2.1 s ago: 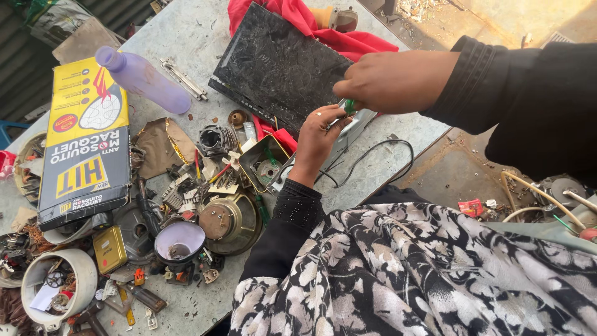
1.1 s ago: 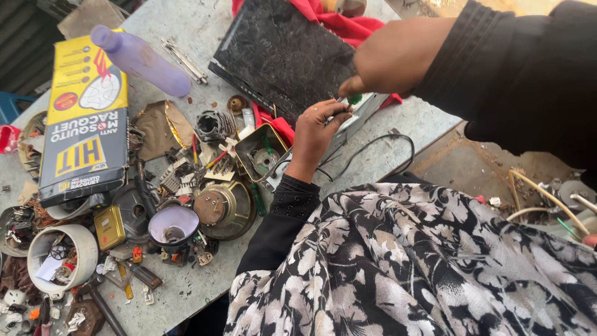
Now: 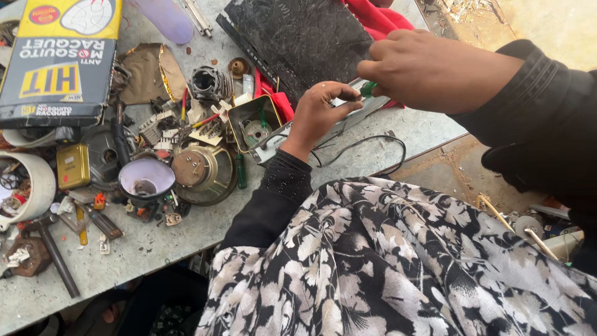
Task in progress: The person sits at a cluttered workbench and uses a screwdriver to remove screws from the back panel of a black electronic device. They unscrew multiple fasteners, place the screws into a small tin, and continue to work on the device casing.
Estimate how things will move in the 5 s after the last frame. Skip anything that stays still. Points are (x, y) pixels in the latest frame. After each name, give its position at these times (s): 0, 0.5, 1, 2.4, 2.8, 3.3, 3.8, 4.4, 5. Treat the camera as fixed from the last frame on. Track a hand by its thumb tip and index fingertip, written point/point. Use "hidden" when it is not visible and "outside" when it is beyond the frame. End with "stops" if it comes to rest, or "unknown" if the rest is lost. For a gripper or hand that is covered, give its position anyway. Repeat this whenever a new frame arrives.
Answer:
green-handled screwdriver: (368, 90) (360, 99) (351, 96) (355, 99) (347, 106) (351, 109) (347, 117) (351, 110) (355, 102)
left hand: (358, 108)/(355, 98) (355, 114)/(351, 104) (357, 116)/(349, 108) (351, 121)/(349, 111) (350, 125)/(342, 119) (351, 132)/(341, 125) (343, 131)/(342, 119) (333, 127)/(337, 117) (337, 120)/(335, 110)
right hand: (387, 94)/(377, 78) (365, 95)/(378, 82) (357, 91)/(364, 68) (375, 100)/(362, 72) (362, 109)/(348, 87) (364, 112)/(358, 92) (357, 118)/(352, 105) (366, 110)/(362, 97) (370, 108)/(355, 95)

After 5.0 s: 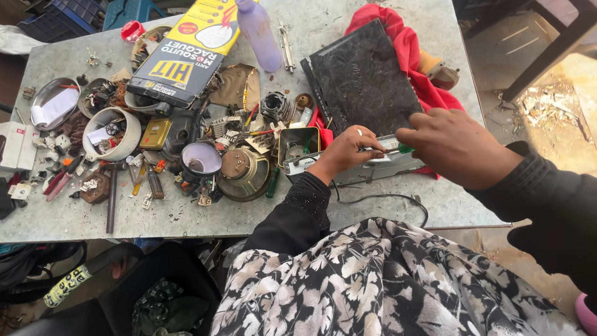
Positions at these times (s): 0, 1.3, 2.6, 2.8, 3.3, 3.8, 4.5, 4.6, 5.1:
green-handled screwdriver: (404, 147) (407, 146) (441, 156) (433, 156) (430, 156) (427, 155) (401, 141) (406, 128) (393, 137)
right hand: (415, 157)/(406, 141) (423, 148)/(411, 139) (453, 166)/(453, 153) (444, 165)/(445, 153) (439, 164)/(439, 151) (438, 164)/(438, 153) (399, 152)/(403, 130) (398, 141)/(405, 117) (402, 140)/(397, 122)

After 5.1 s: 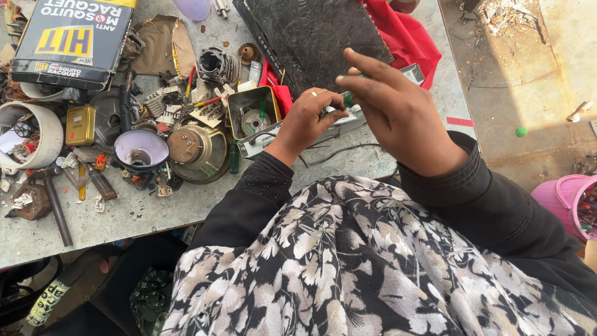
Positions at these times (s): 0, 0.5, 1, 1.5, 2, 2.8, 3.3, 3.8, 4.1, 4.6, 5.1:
green-handled screwdriver: (348, 99) (357, 98) (362, 93) (367, 91) (381, 83) (421, 79) (419, 78) (349, 73) (337, 73) (334, 71) (312, 78)
left hand: (347, 115)/(341, 105) (347, 115)/(350, 103) (353, 119)/(342, 111) (349, 119)/(348, 107) (343, 125)/(343, 115) (208, 126)/(205, 123) (294, 140)/(279, 111) (314, 132)/(304, 108) (311, 129)/(299, 107) (310, 128)/(299, 106) (337, 99)/(336, 75)
right hand: (360, 100)/(349, 79) (371, 92)/(362, 81) (360, 101)/(361, 76) (369, 86)/(376, 68) (394, 72)/(406, 45) (428, 54)/(434, 29) (424, 45)/(434, 18) outside/(386, 32) outside/(367, 31) (365, 1)/(360, 34) (319, 36)/(327, 53)

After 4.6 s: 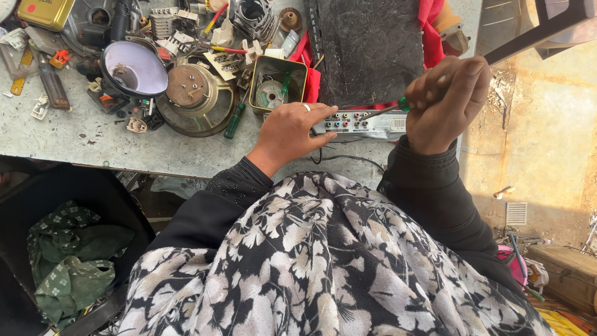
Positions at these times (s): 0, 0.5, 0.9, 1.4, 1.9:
green-handled screwdriver: (404, 104) (394, 101) (389, 99) (387, 100) (382, 88)
left hand: (334, 136)/(334, 109) (377, 124)/(386, 102) (375, 114)/(384, 101) (377, 115)/(382, 102) (374, 110)/(375, 96)
right hand: (480, 67)/(447, 86) (435, 72)/(419, 88) (428, 57)/(417, 74) (437, 65)/(418, 80) (412, 39)/(400, 41)

